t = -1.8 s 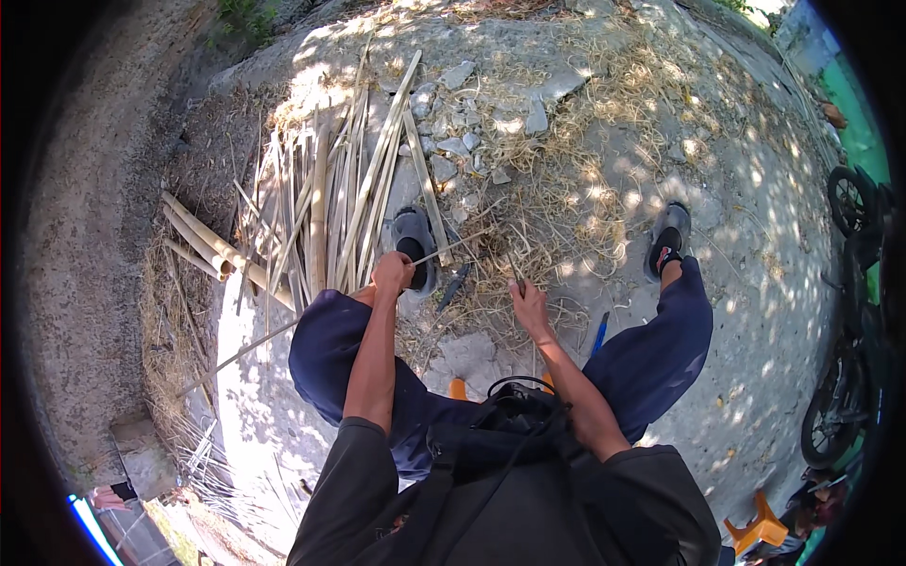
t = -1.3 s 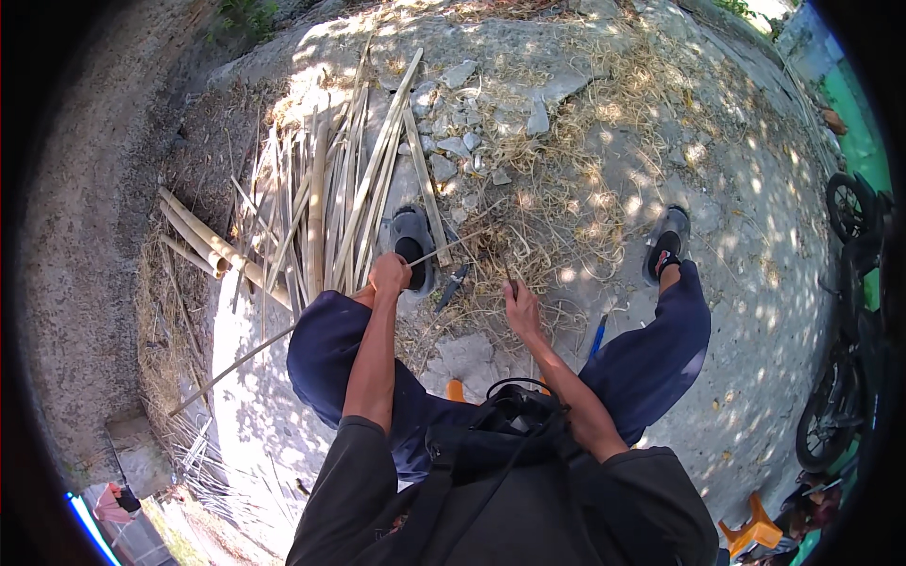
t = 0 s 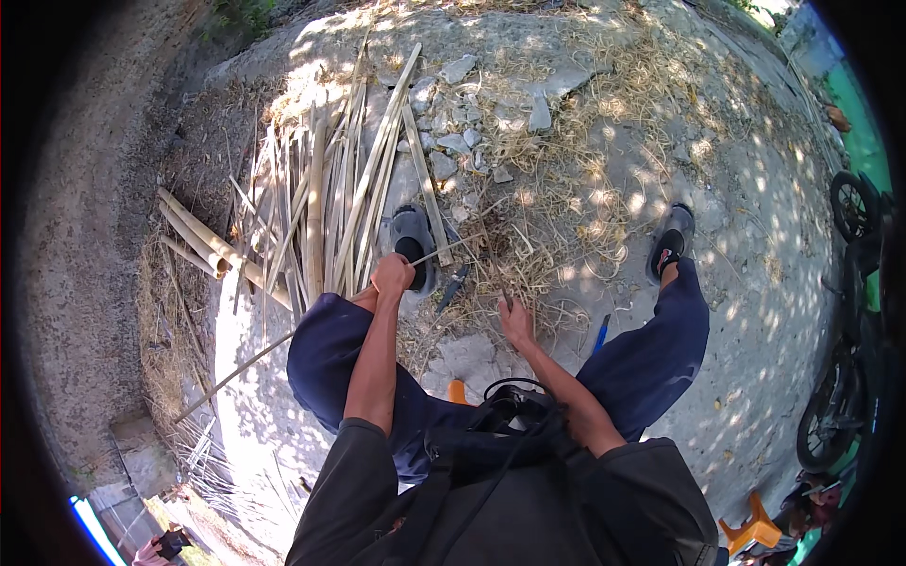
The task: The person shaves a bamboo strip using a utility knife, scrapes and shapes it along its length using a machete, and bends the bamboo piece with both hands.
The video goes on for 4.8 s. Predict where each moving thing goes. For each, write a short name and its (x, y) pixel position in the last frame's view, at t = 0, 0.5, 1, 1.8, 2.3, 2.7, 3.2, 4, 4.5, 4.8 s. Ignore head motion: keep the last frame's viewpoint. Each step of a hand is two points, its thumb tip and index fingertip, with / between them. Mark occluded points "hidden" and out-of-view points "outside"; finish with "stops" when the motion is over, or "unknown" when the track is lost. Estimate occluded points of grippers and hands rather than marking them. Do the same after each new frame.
machete with wooden handle: (503, 284) (503, 289) (514, 261) (501, 267) (494, 238) (503, 262) (505, 265) (495, 244) (496, 252) (501, 255)
right hand: (502, 296)/(507, 303) (500, 300)/(505, 303) (510, 284)/(510, 295) (504, 279)/(508, 290) (499, 266)/(500, 272) (504, 272)/(508, 280) (505, 280)/(508, 289) (498, 268)/(500, 276) stops

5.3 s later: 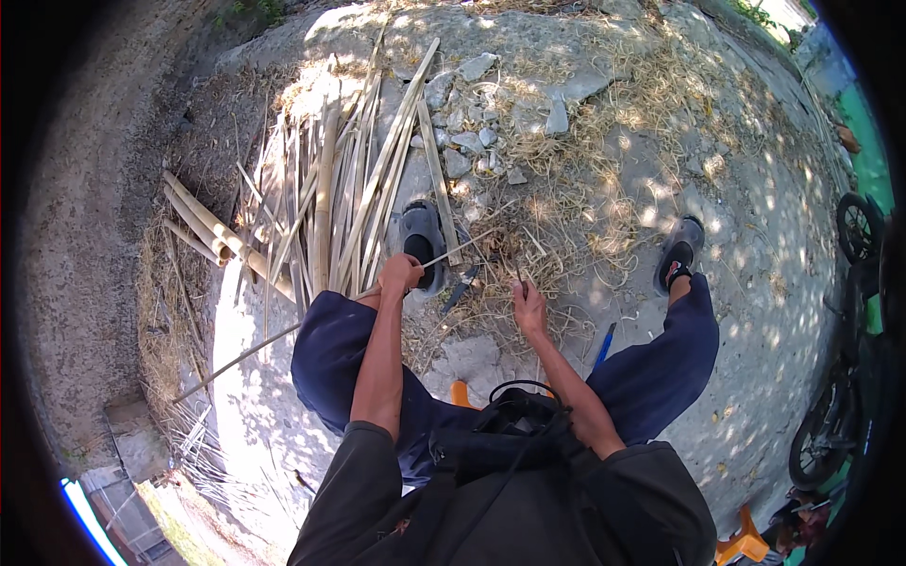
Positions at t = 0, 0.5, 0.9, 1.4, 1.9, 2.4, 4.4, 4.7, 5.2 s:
machete with wooden handle: (517, 269) (517, 265) (515, 259) (517, 257) (514, 254) (505, 254) (511, 251) (509, 259) (508, 257)

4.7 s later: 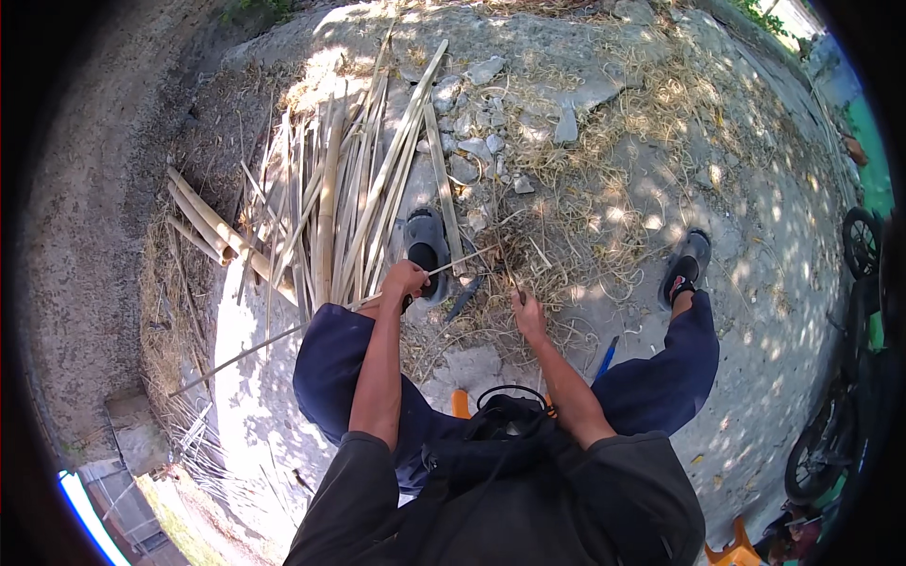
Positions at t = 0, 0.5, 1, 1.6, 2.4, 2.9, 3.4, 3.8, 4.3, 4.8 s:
long thin bamboo strip: (360, 301) (357, 300) (353, 306) (340, 308) (310, 277) (363, 255) (512, 216) (481, 209) (449, 212) (500, 225)
machete with wooden handle: (511, 275) (510, 272) (499, 272) (506, 275) (568, 293) (580, 305) stops
blue utility knife: (607, 358) (607, 358) (607, 358) (607, 358) (607, 358) (601, 354) (632, 336) (760, 285) (754, 266) (773, 281)
left hand: (422, 276)/(423, 284) (423, 274)/(424, 281) (424, 278)/(426, 287) (440, 270)/(436, 270) (420, 245)/(419, 243) (475, 259)/(470, 253) (593, 243)/(598, 233) (542, 224)/(551, 209) (557, 219)/(560, 203) (595, 263)/(587, 194)
right hand: (514, 294)/(520, 296) (513, 288)/(522, 288) (509, 288)/(517, 293) (511, 286)/(518, 290) (556, 302)/(564, 303) (601, 355)/(613, 358) (622, 337)/(617, 343) (730, 240)/(733, 252) (718, 229)/(729, 237) (746, 239)/(757, 256)

